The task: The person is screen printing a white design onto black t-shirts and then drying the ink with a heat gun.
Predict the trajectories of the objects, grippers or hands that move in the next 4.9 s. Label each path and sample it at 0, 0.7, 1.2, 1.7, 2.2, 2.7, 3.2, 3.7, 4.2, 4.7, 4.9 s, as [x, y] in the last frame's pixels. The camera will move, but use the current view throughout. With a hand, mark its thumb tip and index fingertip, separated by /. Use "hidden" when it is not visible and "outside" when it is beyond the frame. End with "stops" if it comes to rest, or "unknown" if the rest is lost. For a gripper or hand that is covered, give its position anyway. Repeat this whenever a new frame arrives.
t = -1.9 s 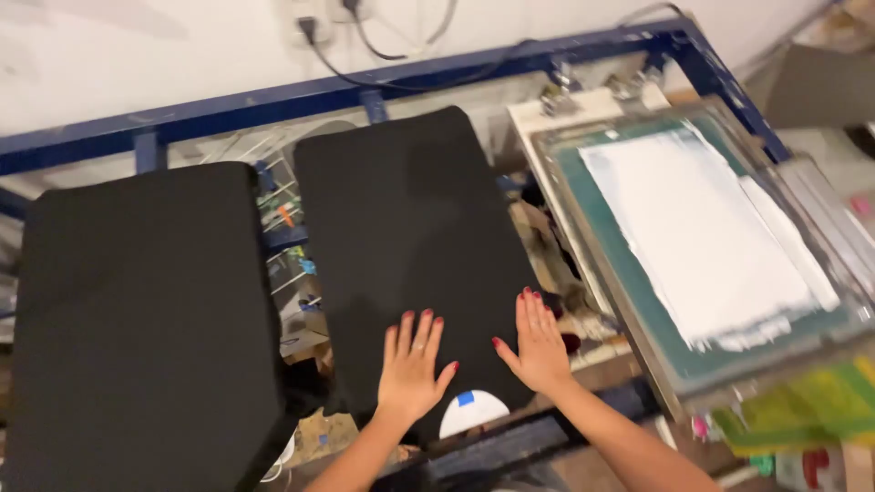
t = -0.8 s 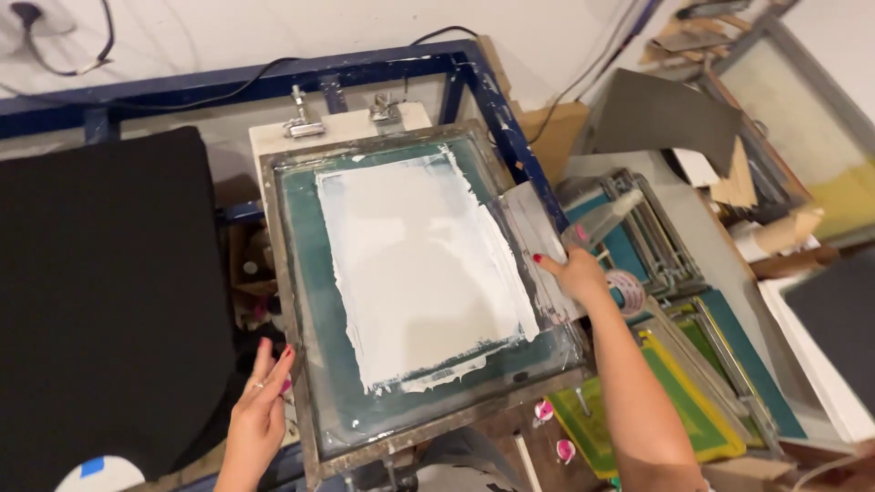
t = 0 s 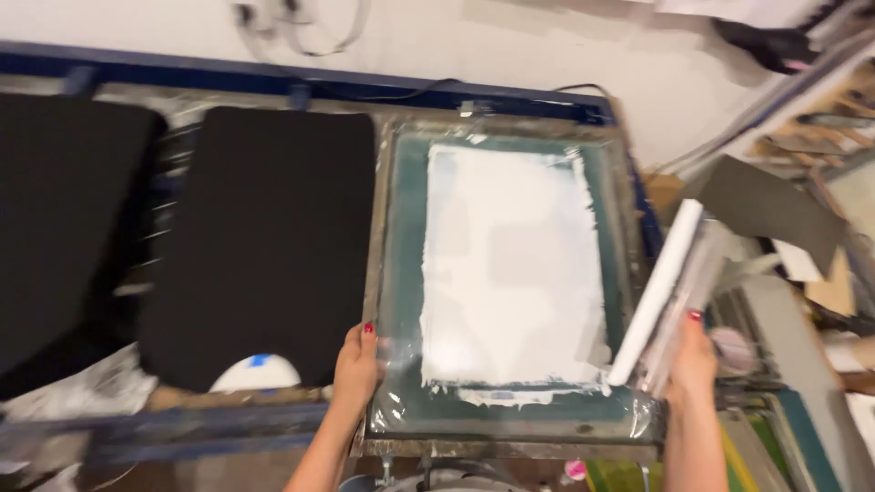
green mesh printing screen with white ink: [509, 273] [29, 196] [16, 190] [63, 210] [66, 245] [28, 244] [39, 241] stops
metal-handled squeegee: [670, 298] [265, 276] [247, 253] [264, 255] [233, 276] [144, 127] [149, 175] [142, 156] [111, 232] [49, 339] [47, 354]
left hand: [367, 329]/[373, 325] outside outside outside outside outside/[6, 428] unknown
right hand: [685, 313]/[669, 327] [242, 266]/[282, 255] [220, 273]/[251, 267] [244, 281]/[272, 277] [215, 286]/[243, 292] [131, 154]/[145, 124] [131, 179]/[142, 158] [96, 162]/[139, 144] [71, 244]/[111, 222] [7, 354]/[53, 338] outside/[53, 346]

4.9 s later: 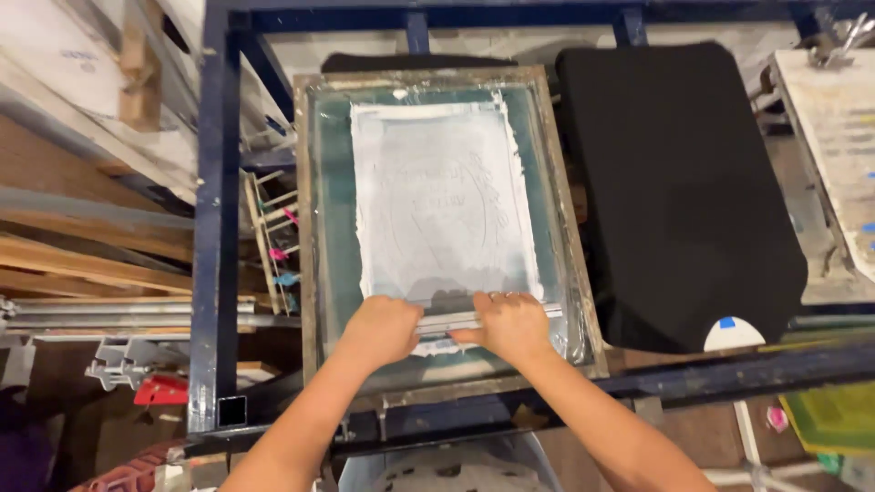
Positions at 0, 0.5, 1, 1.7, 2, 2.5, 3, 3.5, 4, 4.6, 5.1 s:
green mesh printing screen with white ink: [444, 219] [444, 219] [444, 233] [686, 227] [703, 232] [672, 232] [677, 240] [709, 233] [710, 239] [738, 176] [747, 168]
metal-handled squeegee: [468, 321] [538, 236] [598, 225] [857, 234] [855, 242] [680, 103] [672, 86] [721, 273] [816, 234] outside outside
left hand: [417, 340]/[409, 330] [305, 281]/[292, 283] [282, 304]/[290, 310] [567, 311]/[554, 327] [581, 315]/[564, 319] [554, 360]/[535, 351] [561, 361]/[540, 352] [589, 348]/[565, 339] [593, 303]/[556, 302] [558, 246]/[548, 245] [560, 260]/[550, 253]
right hand: [455, 340]/[491, 316] [540, 237]/[559, 234] [612, 216]/[587, 240] outside/[834, 241] outside/[841, 243] [673, 121]/[696, 109] [666, 105]/[677, 81] [706, 284]/[745, 259] [842, 239]/[837, 250] outside outside

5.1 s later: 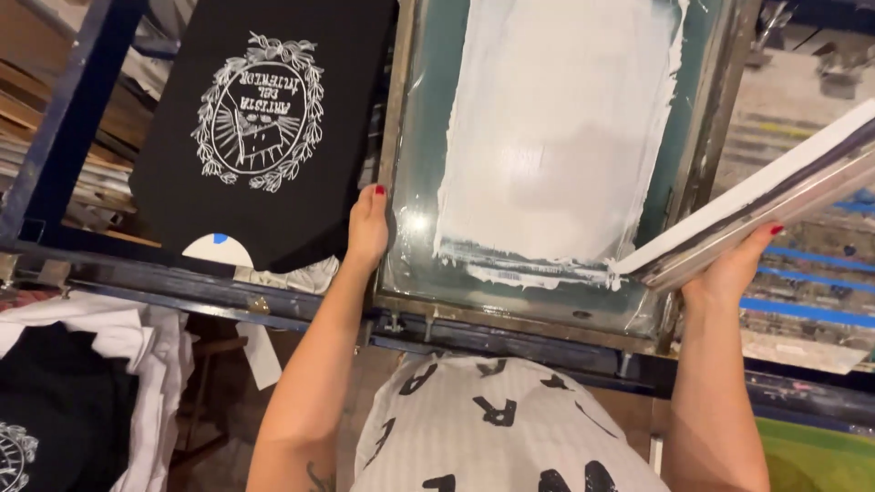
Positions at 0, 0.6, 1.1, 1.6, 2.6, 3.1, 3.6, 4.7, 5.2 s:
green mesh printing screen with white ink: [554, 130] [522, 164] [517, 174] [513, 181] [522, 152] [522, 152] [522, 152] [564, 175] [745, 227]
metal-handled squeegee: [759, 198] [680, 206] [672, 100] [538, 73] [546, 87] [531, 182] [518, 265] [726, 215] outside
left hand: [377, 191]/[386, 189] [375, 198]/[381, 203] [487, 379]/[497, 338] [481, 303]/[484, 292] [498, 95]/[492, 86] [477, 185]/[469, 178] [463, 268]/[462, 256] [387, 197]/[395, 219] [597, 276]/[590, 267]
right hand: [777, 226]/[745, 202] [706, 218]/[677, 217] [677, 110]/[694, 114] [528, 84]/[549, 74] [527, 101]/[562, 81] [506, 189]/[547, 176] [496, 270]/[536, 257] [757, 200]/[723, 222] outside

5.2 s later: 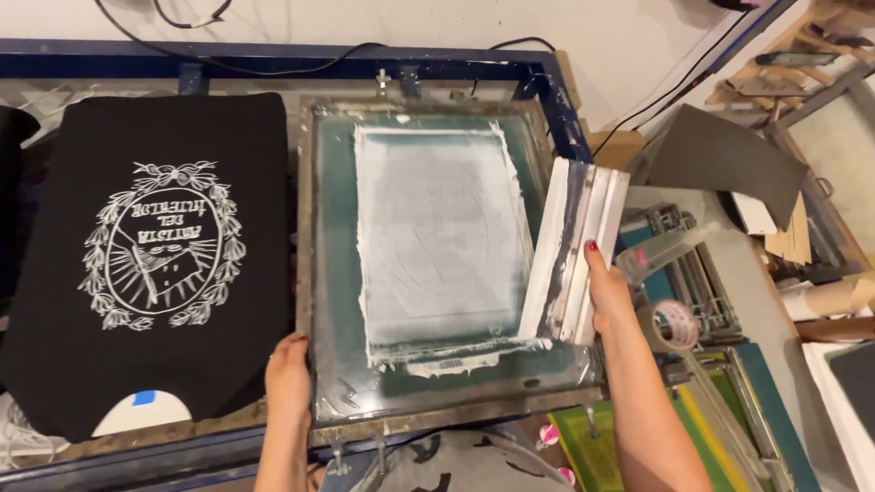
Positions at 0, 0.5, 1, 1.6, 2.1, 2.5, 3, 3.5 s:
green mesh printing screen with white ink: [444, 253] [467, 274] [468, 272] [480, 278] [476, 263] [474, 263] [485, 267] [516, 234]
metal-handled squeegee: [577, 253] [599, 245] [463, 167] [471, 159] [494, 316] [513, 369] [602, 268] [621, 249]
left hand: [300, 343]/[306, 334] [347, 355]/[342, 352] [344, 399]/[341, 394] [354, 399]/[351, 393] [355, 386]/[353, 375] [356, 382]/[353, 370] [358, 383]/[355, 370] [296, 486]/[303, 438]
right hand: [591, 242]/[582, 259] [612, 233]/[609, 242] [458, 177]/[479, 166] [461, 174]/[478, 153] [493, 328]/[516, 311] [509, 378]/[534, 358] [604, 250]/[629, 251] [613, 244]/[646, 247]

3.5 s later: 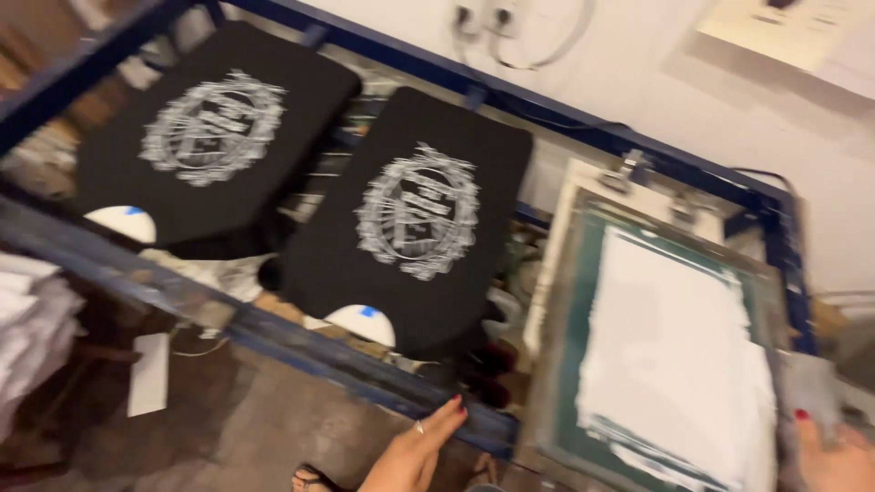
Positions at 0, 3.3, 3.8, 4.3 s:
right hand: [796, 407]/[833, 430] [204, 38]/[246, 3] [187, 30]/outside [210, 31]/[265, 4]

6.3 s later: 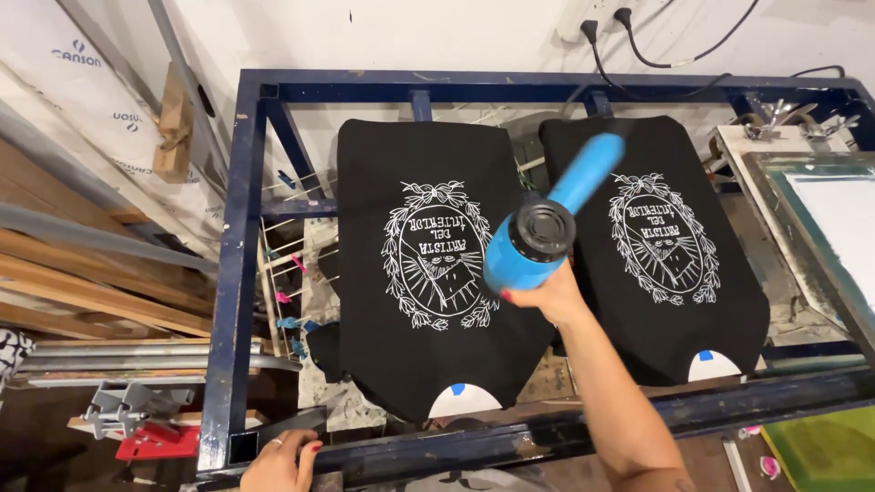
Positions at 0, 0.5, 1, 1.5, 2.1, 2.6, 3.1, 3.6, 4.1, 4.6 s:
blue heat gun: [536, 242] [471, 243] [439, 175] [444, 125] [470, 169] [501, 181] [516, 213] [529, 243] [538, 263] [478, 275]
left hand: [317, 436]/[316, 438] [320, 436]/[318, 439] [323, 435]/[322, 440] [326, 434]/[324, 441] [323, 435]/[324, 443] [320, 433]/[322, 439] [305, 428]/[316, 444] [304, 427]/[316, 450] [306, 428]/[317, 450] [302, 437]/[315, 459]
right hand: [503, 292]/[518, 231] [453, 300]/[450, 246] [402, 226]/[422, 177] [413, 176]/[436, 131] [440, 223]/[450, 180] [462, 226]/[495, 191] [472, 255]/[516, 208] [481, 290]/[511, 237] [506, 317]/[518, 264] [438, 329]/[449, 274]

